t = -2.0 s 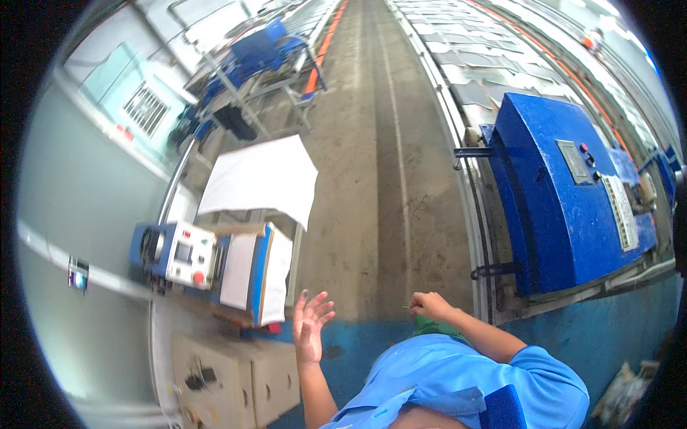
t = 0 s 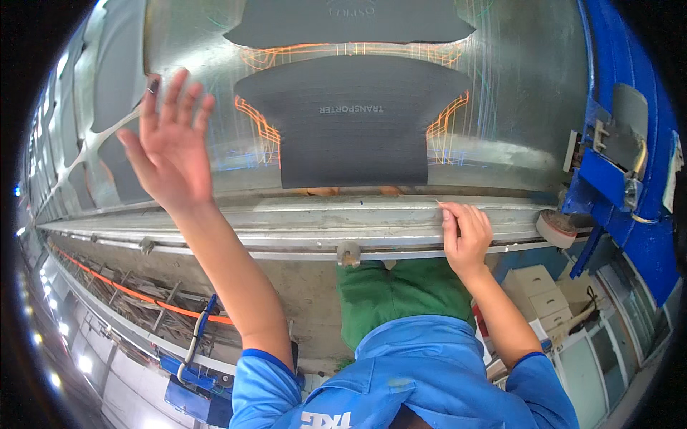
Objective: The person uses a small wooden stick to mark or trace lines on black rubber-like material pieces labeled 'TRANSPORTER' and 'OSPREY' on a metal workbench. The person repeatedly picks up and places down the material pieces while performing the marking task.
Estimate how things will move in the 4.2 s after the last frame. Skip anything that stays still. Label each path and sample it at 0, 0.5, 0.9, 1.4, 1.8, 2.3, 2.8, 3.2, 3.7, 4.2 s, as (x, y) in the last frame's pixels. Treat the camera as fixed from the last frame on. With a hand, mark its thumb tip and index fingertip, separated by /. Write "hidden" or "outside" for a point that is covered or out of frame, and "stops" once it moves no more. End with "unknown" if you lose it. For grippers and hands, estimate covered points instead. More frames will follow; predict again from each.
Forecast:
small wooden stick: (437, 202) hidden hidden hidden (454, 43) (430, 66) (411, 130) (391, 135) (387, 139) (386, 140)
left hand: (114, 134)/(160, 78) (134, 99)/(175, 51) (171, 72)/(213, 36) (259, 55)/(349, 57) (264, 55)/(352, 80) (318, 116)/(386, 147) (302, 120)/(381, 137) stops
right hand: (446, 211)/(444, 207) (454, 218)/(452, 208) (454, 221)/(452, 213) (472, 87)/(475, 76) (462, 58)/(464, 51) (441, 80)/(438, 69) (426, 137)/(419, 128) (411, 142)/(402, 134) (412, 147)/(404, 141) (411, 147)/(403, 141)

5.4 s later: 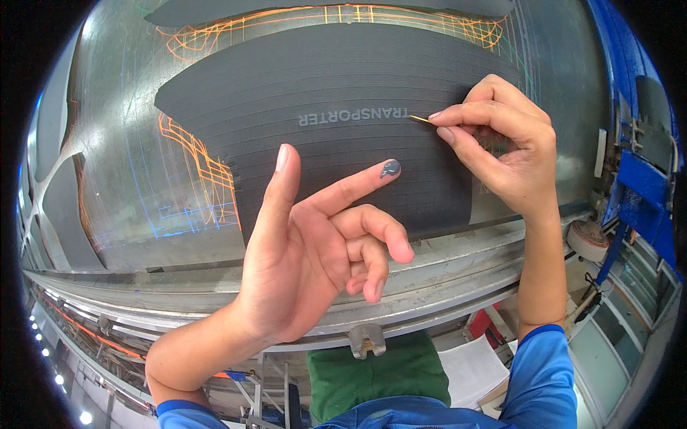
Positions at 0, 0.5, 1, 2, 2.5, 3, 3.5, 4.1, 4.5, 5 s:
small wooden stick: (421, 119) (426, 121) (437, 132) (445, 150) (433, 143) (455, 122) (497, 82) (486, 75) (493, 74) (561, 130)
left hand: (267, 151)/(393, 168) (267, 154)/(390, 169) (273, 161)/(386, 175) (274, 171)/(389, 183) (275, 168)/(389, 182) (283, 164)/(393, 182) (291, 161)/(399, 178) (287, 157)/(399, 176) (283, 157)/(394, 178) (266, 160)/(381, 172)
right hand: (452, 129)/(442, 119) (455, 132)/(448, 121) (460, 139)/(457, 127) (466, 154)/(462, 139) (456, 151)/(453, 133) (472, 130)/(471, 113) (496, 99)/(497, 63) (495, 93)/(494, 82) (503, 92)/(502, 83) (566, 145)/(566, 140)

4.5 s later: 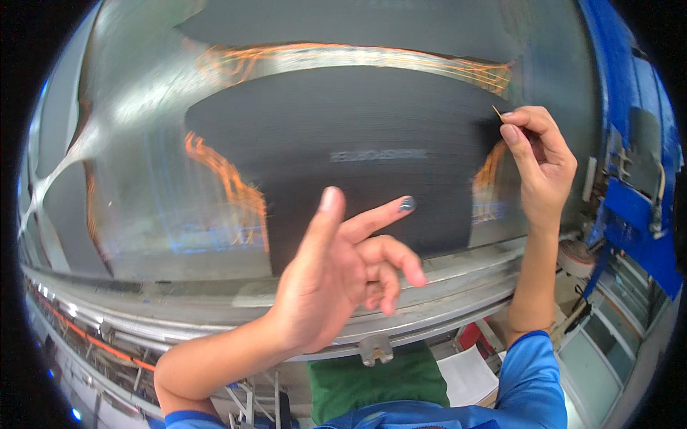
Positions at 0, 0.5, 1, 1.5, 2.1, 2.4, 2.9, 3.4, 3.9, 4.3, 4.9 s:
small wooden stick: (498, 113) (555, 156) (557, 178) (508, 261) (500, 244) (495, 233) (484, 211) (453, 211) (457, 213) hidden hidden
black TRANSPORTER material piece: (368, 161) (368, 161) (368, 161) (368, 161) (368, 161) (372, 168) (358, 174) (358, 170) (358, 172) (366, 176) (363, 180)
left hand: (312, 186)/(407, 205) (295, 186)/(395, 200) (323, 187)/(411, 214) (331, 185)/(464, 227) (175, 89)/(348, 61) (132, 103)/(285, 53) (156, 94)/(310, 53) (160, 95)/(312, 53) (161, 94)/(308, 55) (167, 91)/(310, 55) (166, 98)/(306, 58)
right hand: (506, 129)/(506, 121) (558, 171)/(559, 166) (560, 192)/(562, 189) (495, 256)/(497, 250) (542, 127)/(533, 137) (493, 124)/(501, 122) (460, 169)/(459, 146) (435, 172)/(432, 161) (436, 180)/(433, 156) (473, 165)/(476, 190) (471, 168)/(472, 170)

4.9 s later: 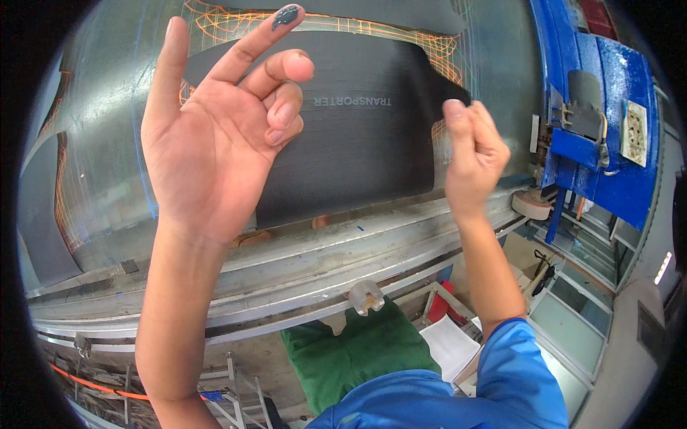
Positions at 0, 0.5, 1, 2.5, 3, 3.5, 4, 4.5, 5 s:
small wooden stick: hidden hidden hidden (394, 158) (458, 159) hidden hidden hidden hidden
black TRANSPORTER material piece: (341, 117) (338, 117) (325, 119) (332, 118) (348, 116) (346, 117) (313, 123) stops
left hand: (182, 28)/(302, 15) (187, 30)/(303, 20) (171, 22)/(297, 5) (180, 33)/(294, 18) (183, 28)/(294, 17) (176, 37)/(287, 21) (133, 48)/(251, 11) (133, 372)/(213, 267) (152, 386)/(158, 373)
right hand: (429, 113)/(429, 117) (408, 116)/(411, 114) (361, 130)/(356, 107) (375, 126)/(374, 111) (433, 119)/(435, 98) (429, 116)/(428, 102) (401, 199)/(385, 182) (413, 207)/(399, 204) (428, 189)/(426, 180)

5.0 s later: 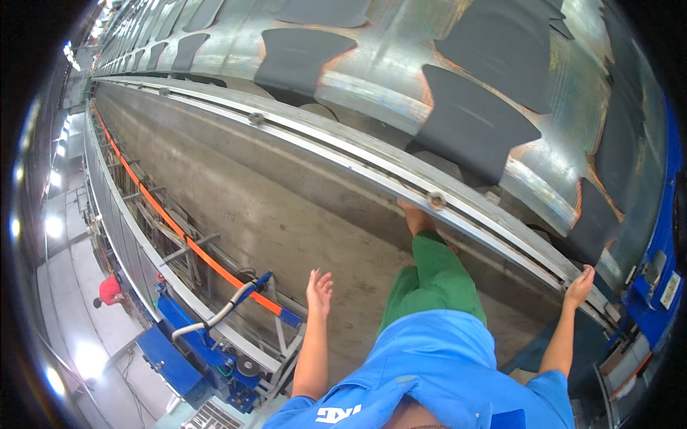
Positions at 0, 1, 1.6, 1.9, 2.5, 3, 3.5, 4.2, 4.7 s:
left hand: (312, 272)/(320, 269) (204, 261)/(214, 268) (182, 180)/(191, 184) (174, 173)/(180, 174) (159, 211)/(164, 215) (136, 189)/(140, 194) (131, 173)/(134, 176) (130, 82)/(140, 79) (141, 72)/(144, 81)
right hand: (588, 268)/(586, 265) (252, 22)/(251, 16) (263, 23)/(264, 15) (279, 20)/(279, 9) (215, 19)/(221, 6) (193, 23)/(198, 11) (192, 23)/(193, 11) (197, 25)/(196, 17) (191, 25)/(193, 20)

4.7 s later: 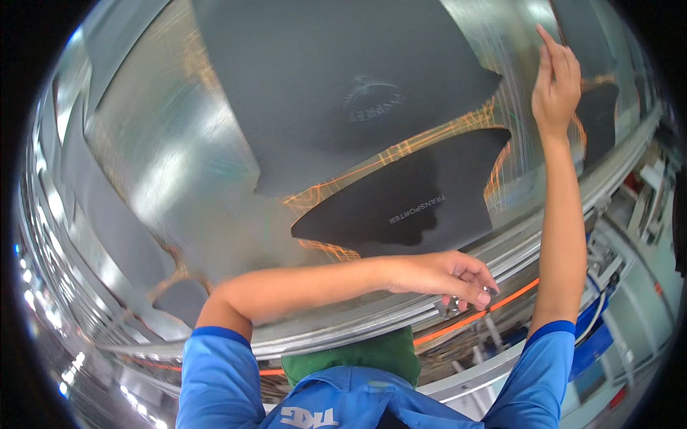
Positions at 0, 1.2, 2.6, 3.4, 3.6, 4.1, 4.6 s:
small wooden stick: hidden (481, 264) (469, 252) stops
left hand: (485, 296)/(492, 290) (434, 224)/(474, 256) (419, 207)/(463, 236) (422, 212)/(462, 238) stops
right hand: (539, 46)/(537, 30) (488, 272)/(492, 267) (468, 271)/(476, 263) stops

